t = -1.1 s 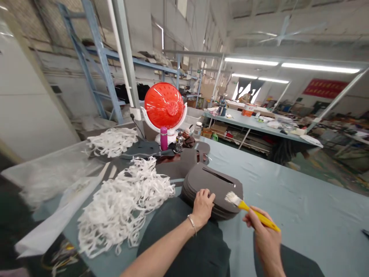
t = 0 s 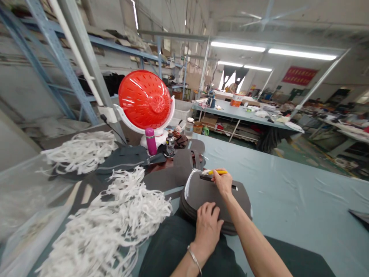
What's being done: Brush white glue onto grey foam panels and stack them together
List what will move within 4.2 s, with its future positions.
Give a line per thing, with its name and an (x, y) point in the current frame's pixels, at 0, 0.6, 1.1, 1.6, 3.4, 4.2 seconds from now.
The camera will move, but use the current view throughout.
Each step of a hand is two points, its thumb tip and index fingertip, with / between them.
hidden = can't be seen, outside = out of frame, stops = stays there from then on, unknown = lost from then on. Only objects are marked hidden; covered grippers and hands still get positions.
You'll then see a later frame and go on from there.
yellow-handled glue brush: (216, 172) (266, 229) (273, 243) (232, 190) (288, 221) outside
left hand: (220, 221)/(222, 211) (217, 211)/(217, 203) (197, 193)/(199, 191) (217, 210)/(219, 203) (240, 201)/(241, 203) (267, 216)/(250, 202)
right hand: (217, 171)/(216, 171) (264, 228)/(261, 230) (266, 235)/(265, 236) (232, 188)/(230, 188) (285, 214)/(275, 209) outside

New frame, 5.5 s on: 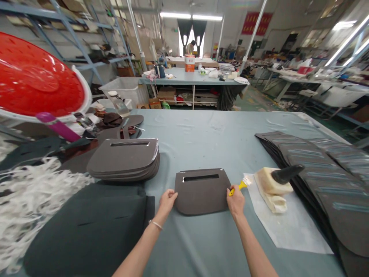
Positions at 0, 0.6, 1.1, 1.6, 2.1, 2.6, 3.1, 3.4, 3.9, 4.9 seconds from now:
left hand: (179, 192)/(176, 194) (179, 191)/(179, 186) (179, 191)/(179, 185) (179, 187)/(179, 182) (178, 186)/(178, 181) (177, 187)/(178, 182) stops

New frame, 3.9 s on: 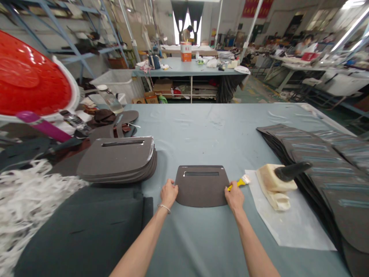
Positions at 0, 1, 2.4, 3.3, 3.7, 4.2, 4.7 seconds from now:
yellow-handled glue brush: (238, 183) (238, 184) (239, 183) (176, 201) (164, 209) (174, 204) (199, 201)
grey slotted foam panel: (201, 185) (201, 186) (202, 181) (202, 173) stops
dark green fabric piece: (81, 232) (81, 232) (81, 232) (85, 233) (86, 242) (119, 239) (151, 229)
left hand: (176, 186)/(175, 183) (176, 186)/(173, 183) (184, 195)/(182, 186) (128, 227)/(127, 223) (136, 228)/(140, 221) (103, 234)/(89, 236) (134, 212)/(128, 217)
right hand: (227, 187)/(231, 186) (227, 187)/(230, 185) (227, 186)/(231, 183) (167, 215)/(168, 209) (150, 224)/(154, 221) (163, 219)/(163, 214) (186, 211)/(187, 211)

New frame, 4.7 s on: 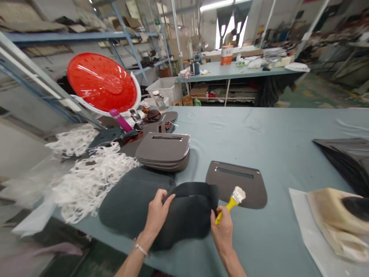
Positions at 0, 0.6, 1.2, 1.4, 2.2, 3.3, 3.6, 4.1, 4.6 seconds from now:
yellow-handled glue brush: (229, 205) (272, 208) (282, 209) (284, 208) hidden (177, 132) (181, 151) (132, 157) (137, 135)
dark green fabric piece: (184, 215) (229, 204) (230, 202) (233, 200) (208, 188) stops
left hand: (172, 196)/(168, 198) (208, 185)/(205, 176) (209, 182)/(207, 173) (211, 180)/(210, 172) (162, 164)/(161, 157) (143, 160)/(144, 153) (143, 159)/(145, 154) (130, 146)/(136, 145) (139, 152)/(141, 147)
right hand: (215, 211)/(217, 211) (254, 209)/(256, 209) (265, 208)/(265, 207) (270, 208)/(270, 206) unknown

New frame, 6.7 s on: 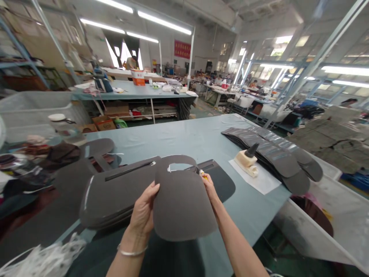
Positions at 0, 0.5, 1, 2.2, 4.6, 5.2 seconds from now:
yellow-handled glue brush: hidden (240, 170) (229, 163) (228, 163) (229, 162) (215, 147)
grey slotted foam panel: (182, 200) (219, 195) (214, 188) (213, 188) (209, 190) (200, 172)
left hand: (161, 187)/(163, 177) (202, 189)/(201, 190) (200, 188)/(194, 188) (199, 190)/(195, 187) unknown

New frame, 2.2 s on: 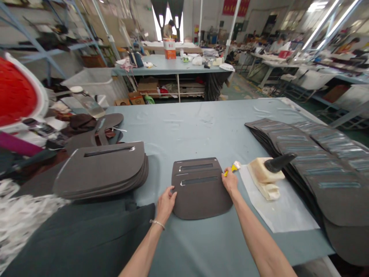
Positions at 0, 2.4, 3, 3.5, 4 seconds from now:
yellow-handled glue brush: (232, 170) (233, 169) (222, 144) hidden hidden
grey slotted foam panel: (201, 194) (197, 193) (197, 169) (200, 159) (196, 157)
dark green fabric piece: (78, 242) (78, 242) (78, 242) (78, 242) (69, 269)
right hand: (224, 174)/(225, 172) (225, 176)/(224, 171) (214, 151)/(214, 148) unknown

